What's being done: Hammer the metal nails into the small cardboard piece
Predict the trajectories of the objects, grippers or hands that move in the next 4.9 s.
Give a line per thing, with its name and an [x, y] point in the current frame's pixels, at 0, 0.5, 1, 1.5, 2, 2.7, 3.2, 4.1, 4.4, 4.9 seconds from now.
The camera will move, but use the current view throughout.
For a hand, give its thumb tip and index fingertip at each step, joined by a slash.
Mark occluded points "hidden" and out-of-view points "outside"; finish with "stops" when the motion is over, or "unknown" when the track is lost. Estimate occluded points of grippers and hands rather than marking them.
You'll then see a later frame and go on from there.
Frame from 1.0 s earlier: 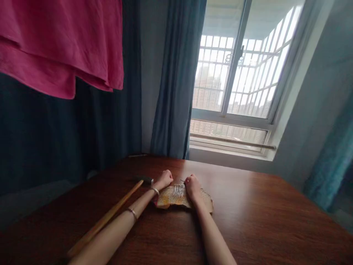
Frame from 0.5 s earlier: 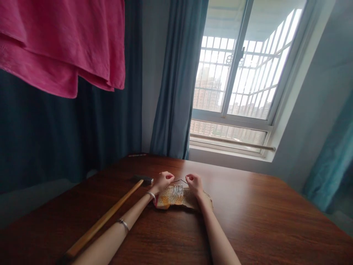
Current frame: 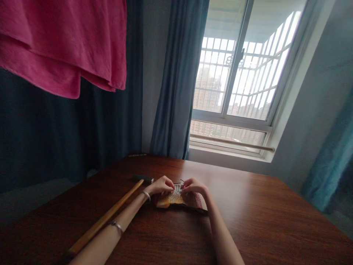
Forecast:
left hand: [173, 190]/[174, 191] [174, 190]/[173, 191] [174, 191]/[173, 192] [173, 189]/[173, 191] [170, 179]/[170, 180] [168, 181]/[167, 183] [174, 189]/[175, 190] [175, 193]/[176, 194] stops
right hand: [183, 193]/[182, 191] [182, 193]/[182, 191] [183, 193]/[182, 192] [183, 189]/[182, 189] [186, 183]/[184, 183] [189, 184]/[185, 184] [183, 190]/[182, 188] [181, 193]/[180, 192] [185, 182]/[183, 183] [186, 185]/[183, 187]

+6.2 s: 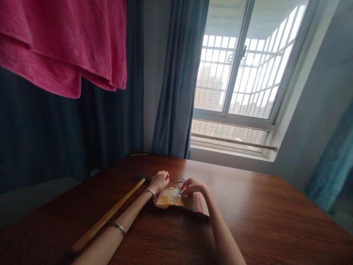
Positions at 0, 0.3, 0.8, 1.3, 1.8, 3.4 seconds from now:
left hand: [169, 179]/[169, 179] [167, 181]/[167, 182] [168, 180]/[168, 181] [177, 192]/[179, 192] [177, 193]/[178, 194] [170, 181]/[169, 183]
right hand: [183, 195]/[181, 193] [182, 194]/[180, 193] [181, 194]/[180, 192] [181, 193]/[179, 192] [183, 181]/[181, 180] [185, 196]/[184, 192]

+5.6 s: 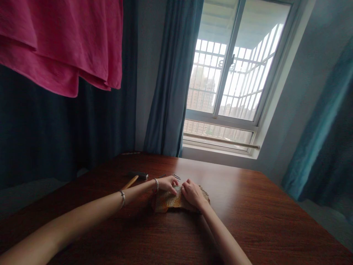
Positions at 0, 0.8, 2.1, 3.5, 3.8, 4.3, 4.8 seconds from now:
printed cardboard piece: [181, 199] [207, 202] [206, 204] [209, 205] stops
small metal nail: hidden hidden hidden hidden hidden [165, 176] [173, 172]
left hand: [176, 196]/[178, 188] [203, 194]/[202, 192] [195, 191]/[198, 192] [162, 176]/[163, 175] [162, 176]/[163, 176] [164, 176]/[163, 176] [173, 173]/[173, 173]
right hand: [183, 187]/[184, 189] [210, 191]/[209, 192] [210, 192]/[209, 196] [217, 188]/[217, 192] stops

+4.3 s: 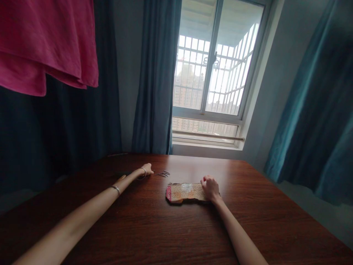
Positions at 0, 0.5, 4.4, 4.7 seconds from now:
wooden-handled hammer: [119, 182] [119, 182] [184, 183] [198, 190]
small metal nail: [153, 173] [161, 169] hidden [184, 183]
left hand: [152, 174]/[152, 173] [160, 169]/[161, 170] unknown
right hand: [203, 179]/[204, 183] [203, 179]/[203, 183] [182, 185]/[177, 186] [196, 194]/[193, 192]

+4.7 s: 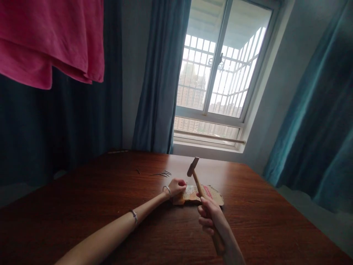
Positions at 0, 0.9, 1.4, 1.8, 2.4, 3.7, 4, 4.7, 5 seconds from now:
wooden-handled hammer: [201, 192] [200, 196] [200, 198] [200, 196] [200, 195] [199, 197] [203, 195] [230, 200] [229, 199]
right hand: [202, 196]/[197, 194] [201, 202]/[202, 207] [201, 203]/[203, 210] [201, 202]/[203, 207] [201, 201]/[203, 206] [200, 202]/[201, 207] [205, 199]/[204, 202] [229, 201]/[226, 199] [228, 201]/[224, 198]

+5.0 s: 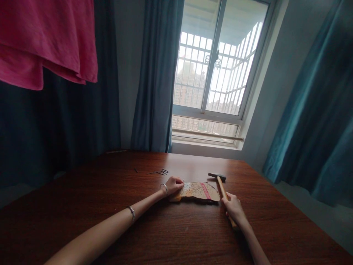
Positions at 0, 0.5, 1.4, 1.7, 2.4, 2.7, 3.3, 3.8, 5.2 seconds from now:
short dark metal nail: [136, 170] [136, 170] [136, 170] [136, 170] [138, 170] [139, 170] [164, 165] [187, 176] [184, 182]
left hand: [184, 184]/[184, 186] [184, 184]/[185, 186] [185, 190]/[186, 177] [182, 187]/[185, 178] [141, 168]/[138, 168] [144, 170]/[138, 170] [164, 165]/[163, 166] [187, 179]/[187, 180] [181, 181]/[185, 176]
right hand: [224, 198]/[221, 195] [226, 198]/[227, 199] [195, 185]/[194, 177] [194, 185]/[192, 184] [194, 185]/[192, 184] [194, 185]/[193, 184] [197, 177]/[194, 176] [190, 178]/[188, 177] [187, 182]/[185, 182]

